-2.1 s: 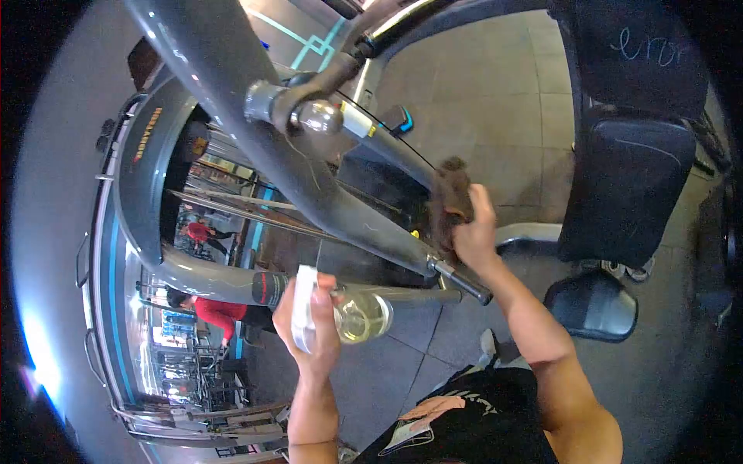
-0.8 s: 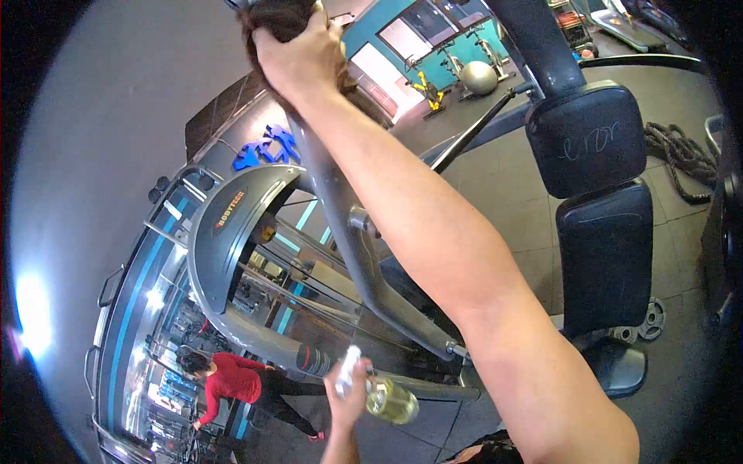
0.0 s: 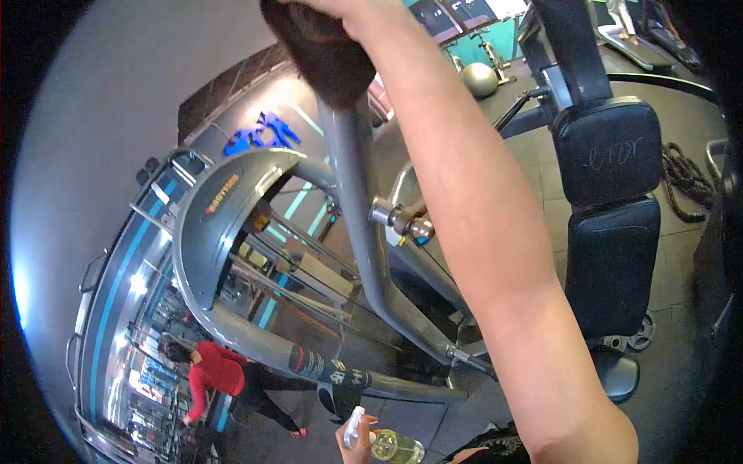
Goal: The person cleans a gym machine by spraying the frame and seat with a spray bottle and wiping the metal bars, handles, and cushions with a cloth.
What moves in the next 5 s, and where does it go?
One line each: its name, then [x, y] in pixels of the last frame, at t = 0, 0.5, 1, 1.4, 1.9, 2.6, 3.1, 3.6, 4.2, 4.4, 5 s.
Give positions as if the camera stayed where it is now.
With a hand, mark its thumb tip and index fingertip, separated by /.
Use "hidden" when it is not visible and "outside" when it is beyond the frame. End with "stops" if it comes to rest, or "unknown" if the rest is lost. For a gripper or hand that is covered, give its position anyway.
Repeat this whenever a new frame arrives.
clear spray bottle with white trigger: [388, 444] [389, 438] [406, 436] [413, 447] [394, 419] [389, 337] [364, 446] [367, 449] [362, 442] [357, 448] [360, 438]
brown cleaning cloth: [323, 49] [341, 152] [343, 264] [386, 272] [399, 269] [405, 292] [383, 264] [399, 292] [382, 265] [371, 257] [405, 314]
left hand: [362, 413]/[372, 415] [367, 410]/[375, 413] [385, 409]/[390, 415] [395, 418]/[396, 418] [378, 400]/[380, 404] [375, 291]/[371, 301] [343, 418]/[346, 423] [354, 423]/[351, 422] [354, 416]/[352, 414] [349, 425]/[353, 426] [355, 417]/[357, 420]
right hand: outside [335, 172]/[356, 121] [342, 296]/[331, 271] [345, 295]/[392, 232] [359, 275]/[368, 240] [363, 315]/[405, 258] [335, 260]/[376, 210] [351, 294]/[390, 249] [336, 277]/[391, 220] [338, 250]/[356, 196] [384, 308]/[398, 285]

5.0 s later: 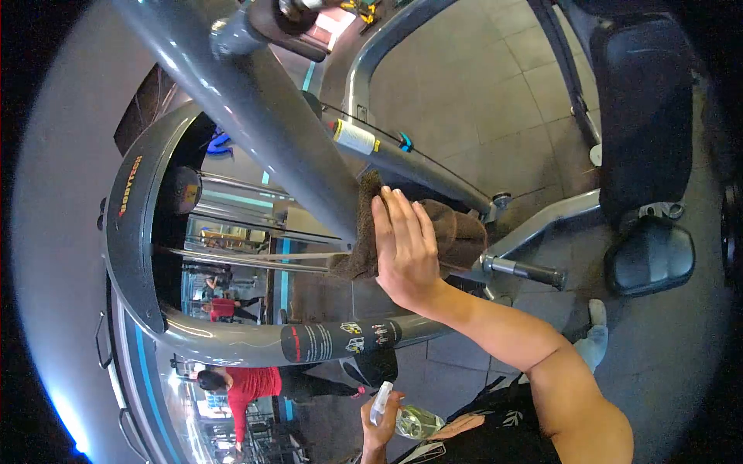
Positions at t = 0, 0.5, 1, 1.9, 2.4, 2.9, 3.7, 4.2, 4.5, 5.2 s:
clear spray bottle with white trigger: [410, 419] [411, 418] [450, 396] [512, 335] [491, 393] [468, 398] [463, 388] [472, 407] [481, 417] [503, 430]
brown cleaning cloth: [406, 234] [345, 197] [443, 237] [622, 188] [352, 187] [474, 251] [481, 255] [404, 185] [455, 228] [489, 288]
left hand: [394, 395]/[398, 395] [393, 395]/[400, 397] [431, 371]/[434, 373] [497, 294]/[495, 312] [474, 371]/[471, 382] [460, 375]/[456, 381] [456, 366]/[450, 369] [462, 388]/[458, 393] [467, 397]/[465, 403] [487, 414]/[485, 421]
right hand: [370, 237]/[375, 191] [297, 224]/[323, 129] [421, 211]/[424, 188] [623, 156]/[608, 155] [313, 238]/[342, 115] [456, 282]/[461, 230] [454, 285]/[453, 234] [354, 205]/[349, 181] [441, 229]/[444, 243] [465, 311]/[472, 280]

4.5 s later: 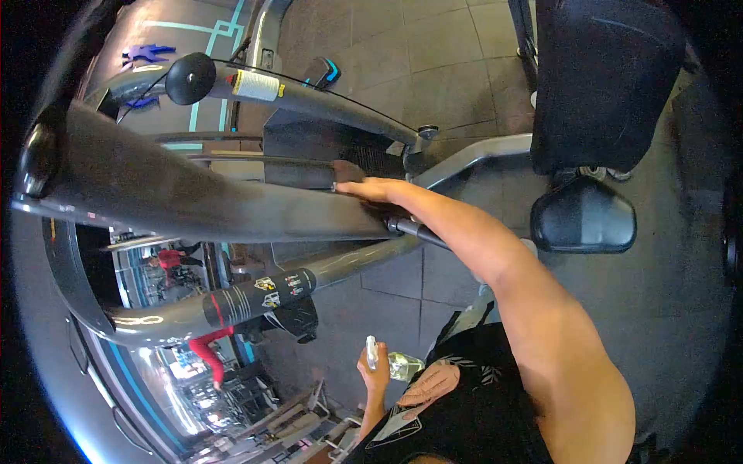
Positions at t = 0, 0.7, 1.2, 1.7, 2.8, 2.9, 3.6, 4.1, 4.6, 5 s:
clear spray bottle with white trigger: [397, 364] [418, 378] [410, 378] [373, 357] [373, 348] [376, 349] [383, 355] [554, 395] [675, 62] [606, 166]
brown cleaning cloth: [354, 182] [388, 246] [371, 237] [406, 279] [146, 188] [237, 196] [486, 264] [646, 280] [705, 294] hidden
left hand: [382, 345]/[381, 350] [402, 362]/[402, 368] [391, 361]/[391, 366] [375, 346]/[373, 347] [375, 337]/[371, 340] [379, 338]/[374, 341] [387, 342]/[383, 345] [583, 365]/[566, 354] unknown
right hand: [335, 188]/[346, 195] [365, 269]/[370, 238] [418, 210]/[400, 209] [399, 305]/[399, 235] [212, 215]/[164, 191] [283, 238]/[234, 219] [503, 290]/[500, 270] [667, 285]/[664, 266] [713, 316]/[718, 296] unknown

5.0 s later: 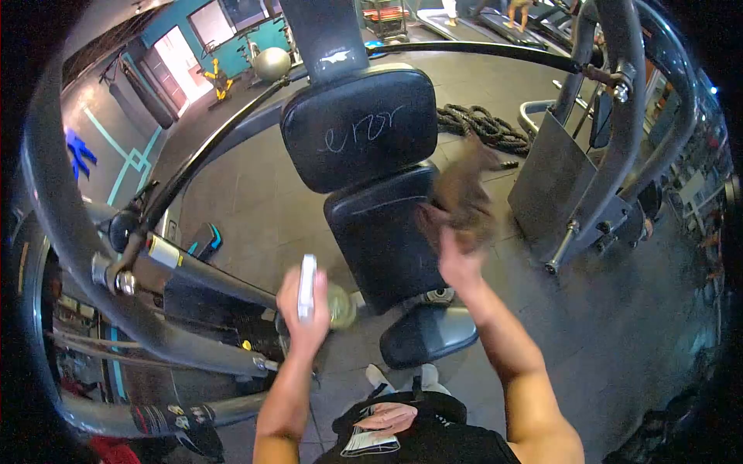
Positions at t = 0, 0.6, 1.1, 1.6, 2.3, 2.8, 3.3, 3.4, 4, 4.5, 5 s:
clear spray bottle with white trigger: [327, 302] [298, 362] [304, 369] [305, 375] [349, 385] [381, 408] [356, 392] [354, 389] [343, 397] [321, 370] [305, 362]
brown cleaning cloth: [462, 197] [340, 143] [313, 119] [329, 137] [363, 78] [380, 178] [375, 80] [376, 82] [379, 91] [369, 106] [407, 56]
left hand: [318, 275]/[318, 278] [290, 345]/[290, 350] [292, 350]/[293, 350] [293, 359]/[293, 355] [337, 371]/[337, 365] [368, 395]/[366, 388] [343, 377]/[341, 370] [340, 376]/[339, 369] [336, 385]/[333, 379] [320, 358]/[321, 357] [310, 354]/[309, 350]
right hand: [444, 221]/[469, 191] [305, 155]/[339, 115] [262, 146]/[284, 82] [287, 169]/[309, 118] [325, 93]/[332, 33] [342, 207]/[349, 171] [343, 76]/[352, 49] [346, 88]/[355, 57] [354, 97]/[365, 70] [335, 141]/[356, 115] [407, 49]/[418, 53]

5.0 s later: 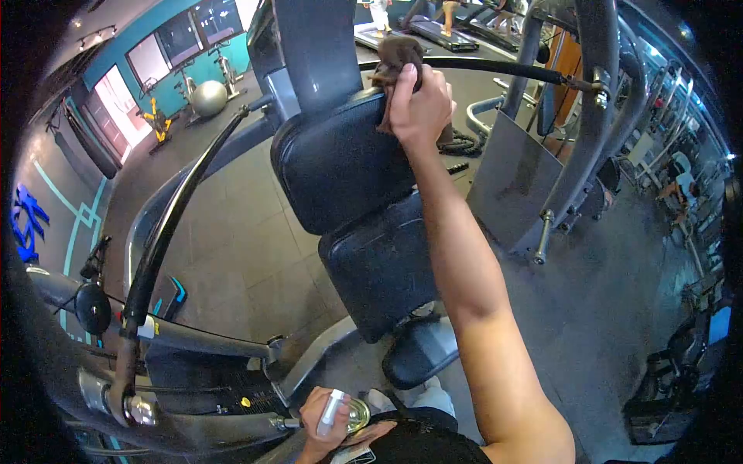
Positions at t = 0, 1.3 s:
clear spray bottle with white trigger: [347, 415] [437, 424]
brown cleaning cloth: [403, 75] [404, 158]
left hand: [352, 405]/[345, 401] [429, 421]/[424, 420]
right hand: [406, 68]/[411, 71] [384, 191]/[382, 171]

